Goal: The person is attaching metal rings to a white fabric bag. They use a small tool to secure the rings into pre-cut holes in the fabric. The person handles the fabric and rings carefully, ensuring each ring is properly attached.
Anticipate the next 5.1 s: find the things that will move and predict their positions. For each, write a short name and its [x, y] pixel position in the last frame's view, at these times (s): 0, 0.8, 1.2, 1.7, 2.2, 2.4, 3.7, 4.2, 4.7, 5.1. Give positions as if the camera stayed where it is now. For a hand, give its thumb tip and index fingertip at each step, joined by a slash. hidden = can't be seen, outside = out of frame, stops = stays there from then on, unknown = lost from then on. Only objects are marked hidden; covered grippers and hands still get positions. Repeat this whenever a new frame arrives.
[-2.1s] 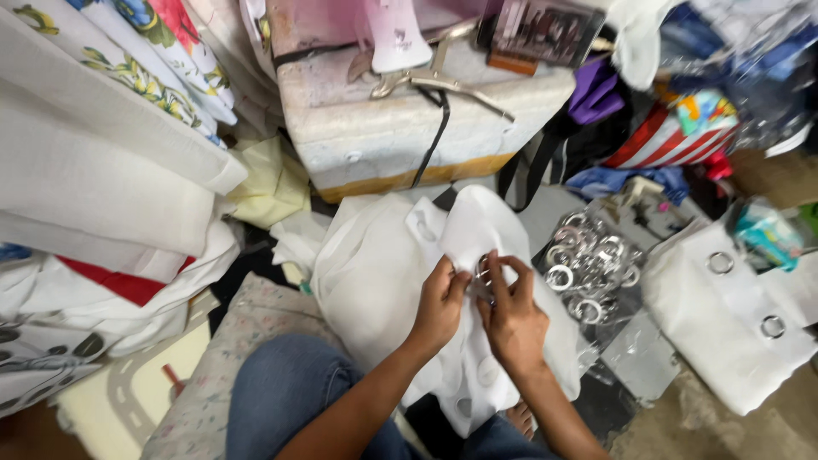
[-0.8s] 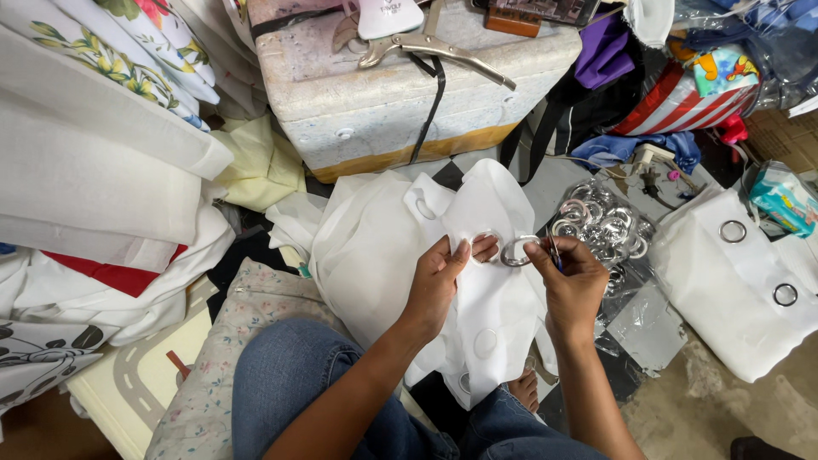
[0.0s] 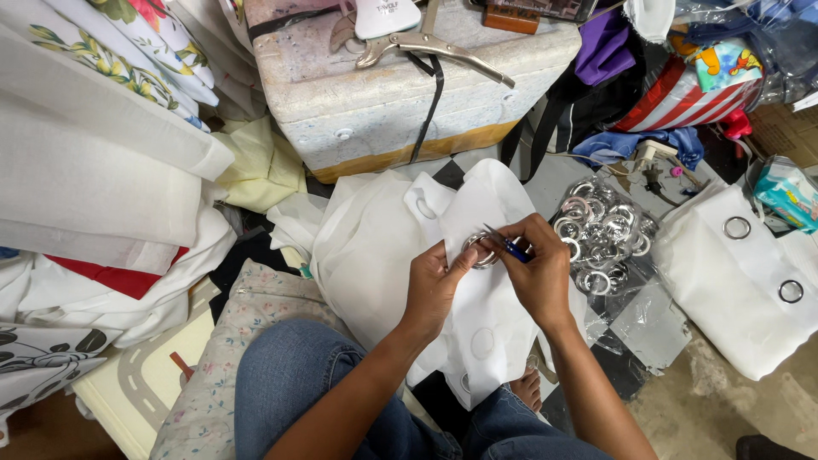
white sheer fabric with pre-cut holes: [428, 271] [435, 276] [439, 276] [441, 274] stops
small blue-handled thread snips: [506, 244] [521, 247] [515, 253] [511, 257] [522, 254] [521, 256] [532, 255] [526, 256] [525, 260] [514, 261]
left hand: [475, 246]/[478, 245] [481, 245]/[480, 242] [479, 249]/[471, 251] [475, 243]/[466, 245] [487, 262]/[473, 257] [478, 258]/[464, 257] [476, 265]/[477, 258] [476, 269]/[472, 266] [471, 267]/[472, 266] [471, 271]/[464, 275]
right hand: [481, 240]/[495, 237] [491, 245]/[502, 253] [488, 252]/[500, 261] [479, 257]/[490, 262] [496, 250]/[505, 260] [494, 252]/[503, 261] [482, 260]/[499, 255] [478, 266]/[494, 256] [474, 268]/[491, 263] [473, 271]/[487, 264]

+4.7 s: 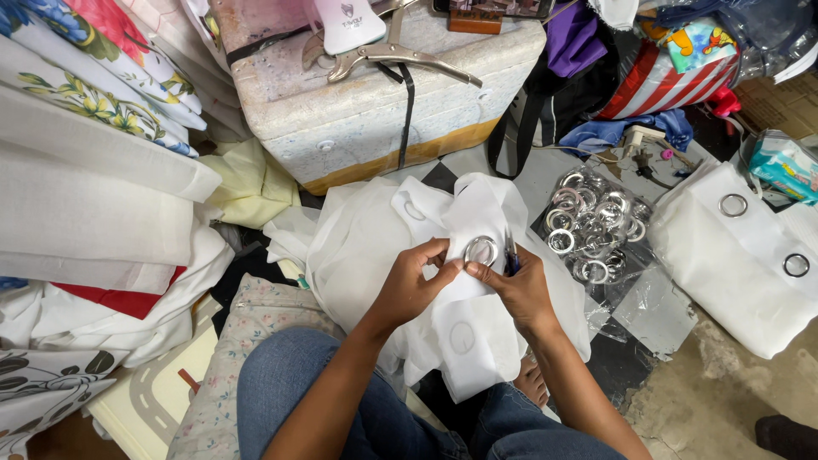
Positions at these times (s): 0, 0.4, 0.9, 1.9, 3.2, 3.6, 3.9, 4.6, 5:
silver metal grommet ring: [479, 253] [476, 255] [478, 245] [462, 249] [448, 263] [451, 261] [452, 260] [475, 261] [454, 250]
small blue-handled thread snips: [511, 253] [501, 255] [507, 249] [489, 261] [488, 272] [501, 262] [504, 266] [517, 257] [507, 257]
left hand: [458, 264]/[459, 263] [457, 268]/[452, 273] [454, 252]/[456, 252] [452, 246]/[444, 253] [447, 235]/[441, 228] [443, 239]/[437, 229] [446, 243]/[421, 233] [470, 257]/[463, 263] [447, 234]/[449, 229]
right hand: [461, 264]/[478, 259] [462, 268]/[476, 260] [460, 255]/[478, 247] [449, 261]/[480, 265] [461, 270]/[466, 275] [475, 260]/[484, 265] [464, 267]/[482, 253] [487, 252]/[490, 257] [516, 238]/[493, 256]

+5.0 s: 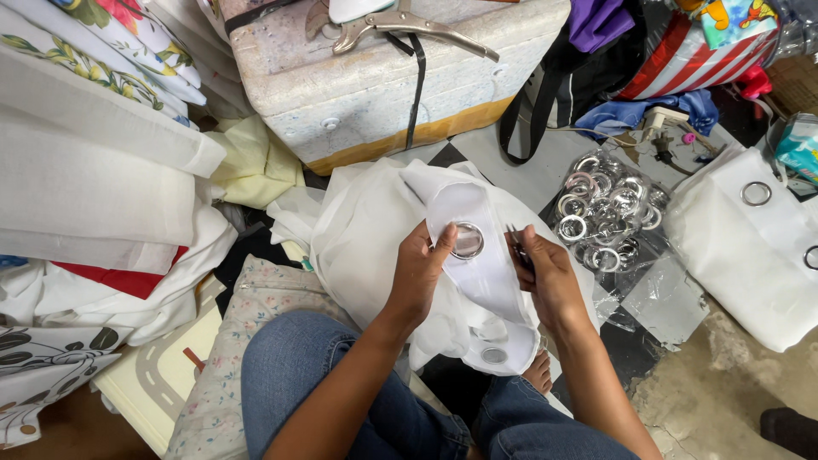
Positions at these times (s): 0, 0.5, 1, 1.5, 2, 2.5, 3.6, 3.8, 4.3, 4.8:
silver metal grommet ring: [464, 240] [471, 244] [482, 237] [485, 236] [494, 236] [489, 243] [490, 242] [492, 238] [489, 238] [486, 221]
small blue-handled thread snips: [519, 248] [517, 243] [530, 242] [530, 241] [539, 243] [556, 257] [508, 275] [510, 277] [574, 265] [500, 275]
left hand: [457, 223]/[459, 217] [467, 231]/[447, 224] [496, 257]/[487, 255] [472, 238]/[469, 250] [479, 258]/[485, 232] [491, 253]/[479, 259] [484, 249]/[488, 251] [479, 247]/[488, 248] [488, 245]/[488, 237] [481, 234]/[491, 225]
right hand: [530, 228]/[504, 246] [482, 247]/[485, 239] [502, 242]/[504, 246] [501, 237]/[501, 238] [510, 232]/[508, 235] [563, 235]/[534, 239] [504, 275]/[511, 276] [500, 279]/[517, 272] [548, 255]/[538, 247] [482, 268]/[488, 236]

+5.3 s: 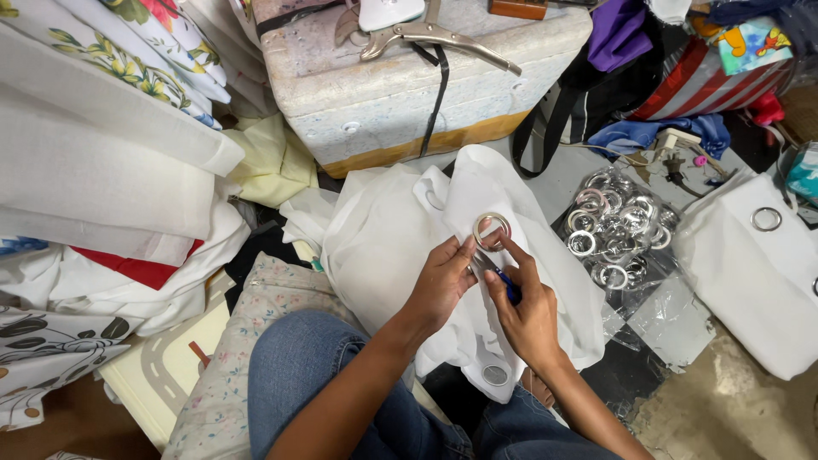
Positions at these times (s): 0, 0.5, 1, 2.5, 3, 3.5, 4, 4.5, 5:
silver metal grommet ring: [492, 231] [494, 225] [489, 222] [482, 233] [498, 227] [511, 245] [502, 260] [518, 266] hidden
small blue-handled thread snips: [500, 276] [509, 268] [495, 249] hidden hidden [550, 247] [532, 250] [560, 249] [684, 315]
left hand: [472, 235]/[491, 229] [477, 237]/[493, 238] [478, 244]/[486, 244] [475, 251]/[479, 272] [480, 248]/[487, 243] [490, 265]/[490, 265] [489, 274]/[484, 275] [461, 268]/[456, 272] [400, 164]/[372, 143]
right hand: [493, 274]/[503, 241] [492, 259]/[494, 235] [498, 242]/[491, 219] [487, 252]/[482, 236] [520, 265]/[514, 236] [517, 246]/[529, 236] [504, 251]/[518, 252] [520, 256]/[534, 243] [662, 290]/[626, 335]

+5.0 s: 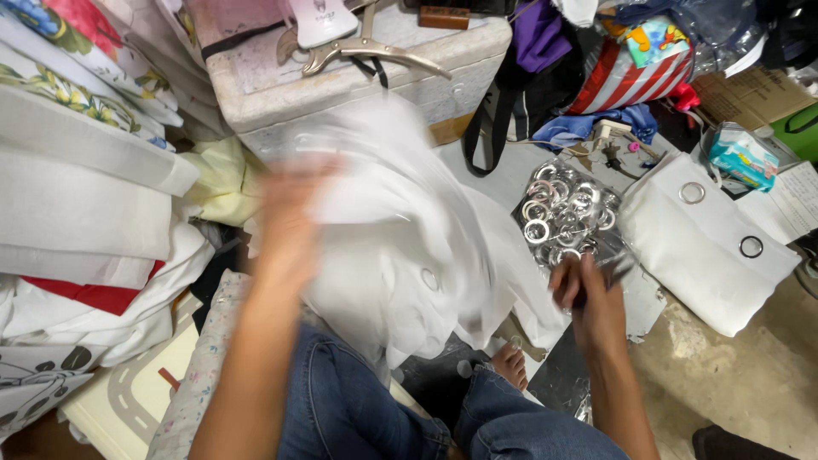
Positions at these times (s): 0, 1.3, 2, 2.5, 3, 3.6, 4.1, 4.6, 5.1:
white sheer fabric with pre-cut holes: [409, 243] [367, 255] [359, 255] [350, 254] [353, 256] [361, 252] stops
silver metal grommet ring: hidden [427, 289] [425, 295] [421, 285] [434, 279] [415, 280] [423, 269] [442, 280] [426, 290]
small blue-handled thread snips: [611, 271] [485, 274] [487, 289] [470, 283] [488, 276] [486, 279] [480, 291] [498, 267] [480, 288]
left hand: [341, 157]/[317, 143] [436, 270]/[429, 277] [447, 297]/[423, 278] [447, 286]/[422, 276] [442, 293]/[431, 284] [434, 287]/[429, 290] [445, 286]/[433, 291] [453, 282]/[415, 257] [438, 270]/[422, 297]
right hand: [590, 251]/[567, 296] [444, 293]/[459, 296] [453, 301]/[470, 310] [434, 284]/[455, 299] [447, 284]/[456, 285] [454, 282]/[448, 269] [459, 299]/[454, 290] [463, 268]/[472, 283] [437, 289]/[468, 304]

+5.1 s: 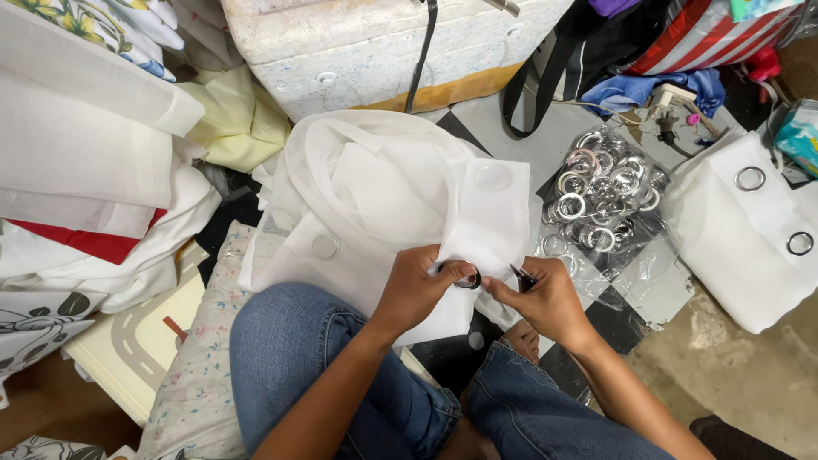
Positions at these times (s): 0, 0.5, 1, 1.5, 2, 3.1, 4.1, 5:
white sheer fabric with pre-cut holes: [394, 217] [386, 213] [382, 212] [387, 214] [403, 220] [419, 214] [436, 216] [431, 213]
silver metal grommet ring: [460, 273] [462, 272] [462, 276] [459, 270] [492, 260] [490, 270] [513, 257] [501, 241]
small blue-handled thread snips: [523, 277] [531, 275] [532, 278] [521, 275] [547, 262] [503, 271] [537, 250] [562, 244]
left hand: [479, 254]/[455, 281] [478, 253]/[474, 265] [486, 294]/[470, 273] [487, 273]/[467, 269] [463, 238]/[439, 196] [480, 282]/[469, 269] [500, 254]/[497, 246] [495, 246]/[480, 237]
right hand: [472, 272]/[507, 294] [491, 276]/[518, 295] [492, 282]/[517, 298] [478, 267]/[506, 292] [501, 258]/[519, 274] [480, 283]/[490, 279] [526, 249]/[525, 244] [520, 230]/[533, 230]

